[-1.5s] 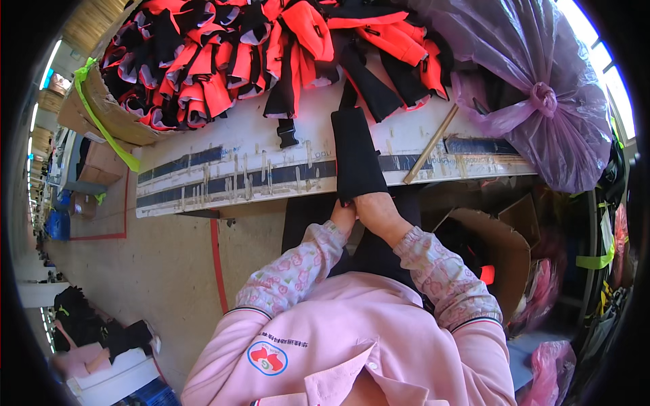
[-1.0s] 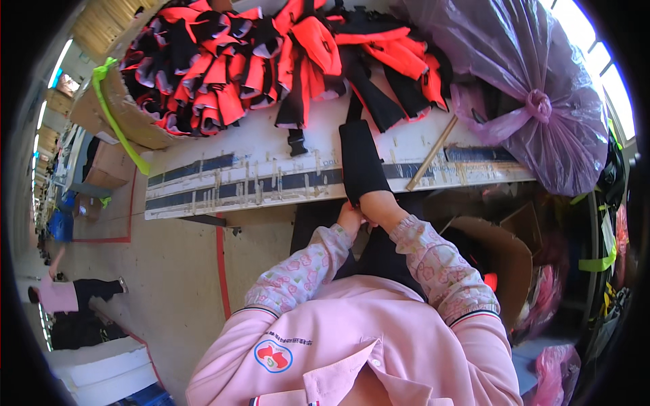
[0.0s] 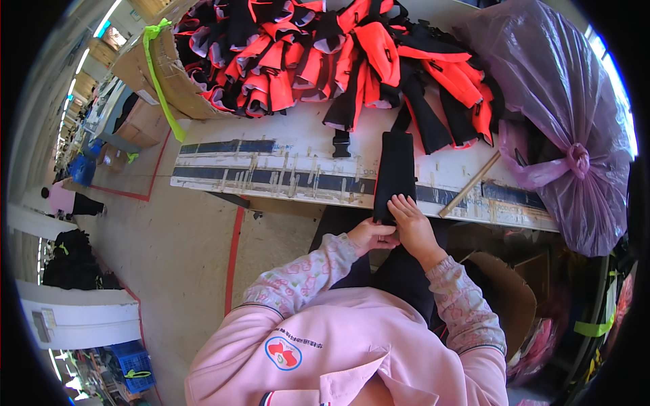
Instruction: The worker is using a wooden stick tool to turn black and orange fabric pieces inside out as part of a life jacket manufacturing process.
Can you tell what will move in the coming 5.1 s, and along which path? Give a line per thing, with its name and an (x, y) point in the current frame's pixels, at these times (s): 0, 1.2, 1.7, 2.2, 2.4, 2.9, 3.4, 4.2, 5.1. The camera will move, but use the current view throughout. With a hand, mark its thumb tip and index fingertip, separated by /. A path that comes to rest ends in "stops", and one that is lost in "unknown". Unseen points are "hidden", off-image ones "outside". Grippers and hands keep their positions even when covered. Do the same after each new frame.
wooden stick: (470, 184) (470, 184) (470, 184) (470, 184) (470, 184) (498, 180) (489, 173) stops
black and orange fabric sleeve with strap: (395, 175) (378, 173) (407, 169) (557, 326) (528, 325) hidden hidden hidden hidden
black and orange fabric sleeve with strap: (428, 123) (428, 123) (428, 123) (428, 123) (419, 123) (394, 173) (389, 184) stops
left hand: (389, 219)/(395, 218) (395, 209)/(400, 217) (431, 214)/(434, 200) (423, 150)/(412, 157) (419, 145)/(409, 151) (375, 209)/(376, 206) (387, 234)/(392, 228) (380, 214)/(387, 215) (388, 210)/(395, 210)
right hand: (399, 225)/(394, 203) (389, 208)/(384, 178) (440, 212)/(432, 195) (593, 337)/(596, 328) (553, 325)/(557, 314) (490, 221)/(489, 212) (416, 234)/(410, 200) (404, 211)/(404, 198) (405, 219)/(404, 202)

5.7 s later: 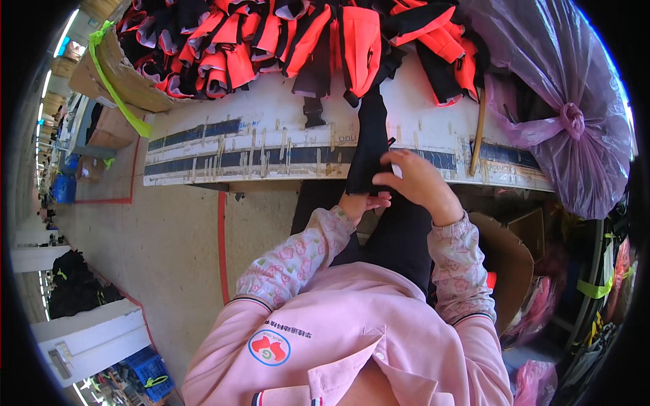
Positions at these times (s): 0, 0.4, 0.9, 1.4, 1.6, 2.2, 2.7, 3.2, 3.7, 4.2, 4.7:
wooden stick: (478, 132) (478, 132) (478, 132) (478, 132) (478, 132) (478, 132) (483, 128) (453, 184) (345, 86) (352, 48) outside
black and orange fabric sleeve with strap: (369, 145) (380, 149) (375, 153) (392, 148) (391, 149) (383, 165) (392, 148) (391, 147) (393, 132) (403, 119) (396, 151)
black and orange fabric sleeve with strap: (362, 49) (362, 49) (346, 34) (318, 76) (314, 148) stops
black and orange fabric sleeve with strap: hidden hidden hidden hidden hidden (309, 46) (309, 46) (309, 46) (309, 46) (309, 46) (323, 59)
left hand: (373, 179)/(383, 181) (381, 180)/(391, 189) (381, 186)/(388, 194) (387, 186)/(396, 190) (387, 185)/(395, 190) (388, 189)/(394, 189) (392, 182)/(399, 192) (390, 181)/(396, 187) (398, 194)/(401, 196) (394, 180)/(399, 183) (402, 176)/(409, 185)
right hand: (383, 183)/(387, 159) (361, 154)/(379, 121) (326, 91)/(347, 59) (400, 89)/(404, 85) (393, 81)/(399, 96) (326, 64)/(332, 55) (477, 156)/(489, 148) (433, 211)/(430, 210) (342, 108)/(333, 114) (354, 105)/(348, 111) (349, 26)/(351, 39)

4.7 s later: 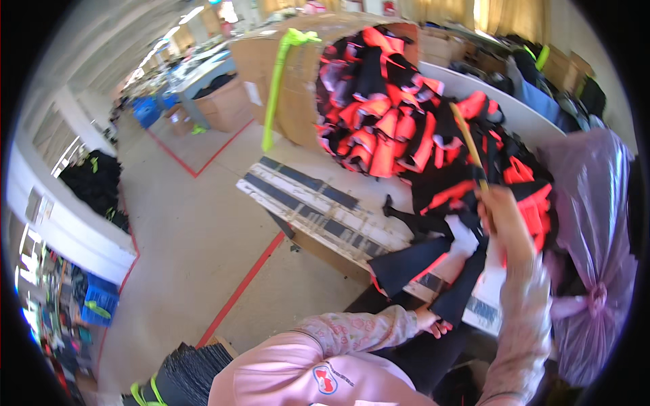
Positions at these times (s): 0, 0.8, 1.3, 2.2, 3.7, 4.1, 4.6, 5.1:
wooden stick: (470, 150) (493, 84) (490, 222) (446, 366) (447, 337) (450, 344) (445, 334) (450, 332)
black and orange fabric sleeve with strap: (459, 290) (467, 308) (463, 284) (462, 292) (450, 276) (459, 289) (452, 281) (458, 257)
black and orange fabric sleeve with strap: (447, 195) (466, 114) (431, 189) (420, 188) stops
left hand: (451, 310)/(452, 319) (449, 330)/(449, 339) (450, 312)/(456, 316) (448, 319)/(452, 325) (442, 309)/(446, 313) (442, 317)/(444, 321) (439, 312)/(440, 317) (443, 290)/(446, 295)
right hand: (484, 189)/(480, 198) (500, 111)/(503, 101) (507, 245)/(509, 245) (437, 397)/(428, 401) (436, 358)/(426, 364) (439, 352)/(430, 356) (435, 342)/(425, 347) (441, 363)/(435, 366)

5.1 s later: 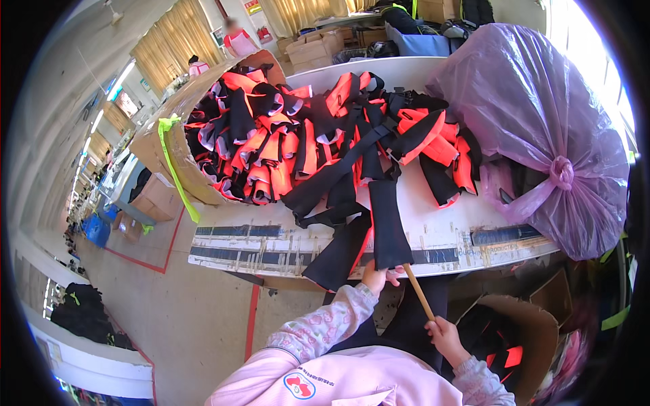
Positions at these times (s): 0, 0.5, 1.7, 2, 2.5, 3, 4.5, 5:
wooden stick: (419, 292) (458, 243) (460, 223) stops
black and orange fabric sleeve with strap: (388, 225) (400, 242) (401, 242) (398, 239) (401, 236) (410, 237) (404, 246) (403, 250)
gray foam insert: hidden hidden hidden (518, 170) (429, 294) (412, 288) hidden hidden
left hand: (391, 260)/(399, 263) (402, 272)/(408, 274) (403, 275)/(409, 274) (400, 271)/(407, 274) (406, 267)/(414, 265) (406, 268)/(416, 266) (412, 284)/(405, 272) (406, 287)/(408, 277)
right hand: (433, 323)/(431, 328) (477, 286)/(481, 282) (501, 190)/(508, 185) (516, 188)/(515, 189) (475, 312)/(465, 304) (422, 306)/(413, 287) (403, 293)/(406, 290) (401, 288)/(395, 275)

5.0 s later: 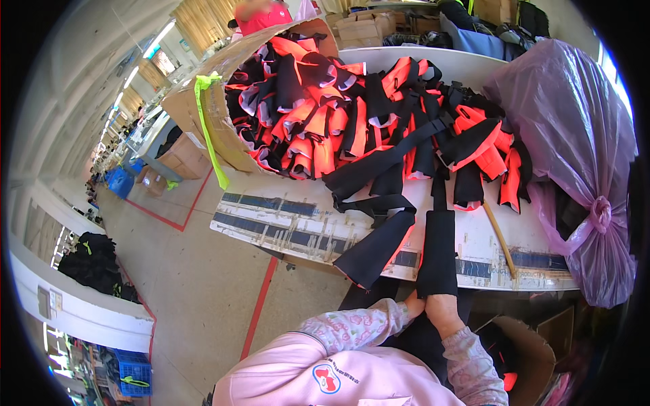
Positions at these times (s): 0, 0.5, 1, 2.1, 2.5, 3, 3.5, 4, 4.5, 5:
black and orange fabric sleeve with strap: (439, 254) (440, 252) (439, 253) (434, 244) (438, 242) (436, 233) (433, 258) (438, 273) (510, 391) hidden
black and orange fabric sleeve with strap: (375, 249) (375, 249) (375, 249) (375, 249) (375, 249) (375, 249) (375, 249) (375, 249) (375, 249) (417, 248)
left hand: (432, 292)/(436, 282) (434, 293)/(439, 291) (429, 289)/(434, 285) (436, 275)/(442, 280) (431, 277)/(437, 283) (432, 281)/(432, 279) (429, 289)/(429, 292) (435, 323)/(435, 325) (341, 272)/(334, 240) (409, 287)/(402, 259)
right hand: (430, 294)/(427, 279) (428, 296)/(426, 287) (426, 288)/(423, 272) (443, 283)/(435, 277) (442, 289)/(436, 278) (428, 280)/(432, 256) (420, 225)/(437, 201) (445, 274)/(454, 257) (518, 405)/(528, 395) (430, 286)/(430, 269)

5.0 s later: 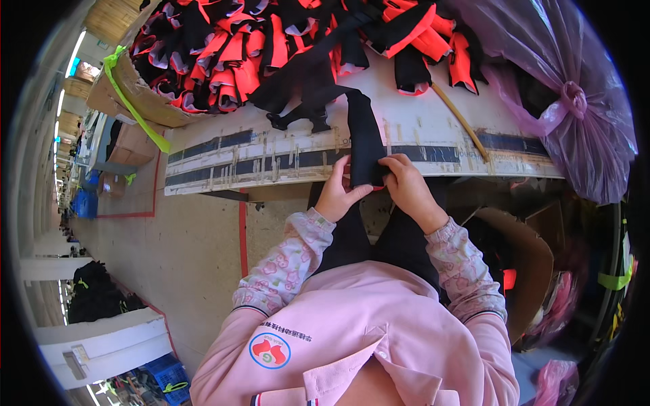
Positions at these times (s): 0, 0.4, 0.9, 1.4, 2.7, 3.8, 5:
wooden stick: (461, 122) (461, 122) (461, 122) (461, 122) (461, 122) (449, 185) (393, 202)
black and orange fabric sleeve with strap: (366, 142) (365, 141) (366, 147) (366, 147) (373, 150) stops
left hand: (367, 185)/(353, 157) (363, 180)/(367, 176) (359, 184)/(367, 185) (364, 176)/(371, 175) (379, 183)/(388, 184) (379, 177)/(391, 177) (391, 187)/(398, 189)
right hand: (391, 179)/(385, 161) (390, 177)/(389, 164) (389, 189)/(390, 171) (391, 189)/(391, 172) (360, 149)/(369, 119) (481, 254)/(476, 253) (401, 211)/(396, 226)

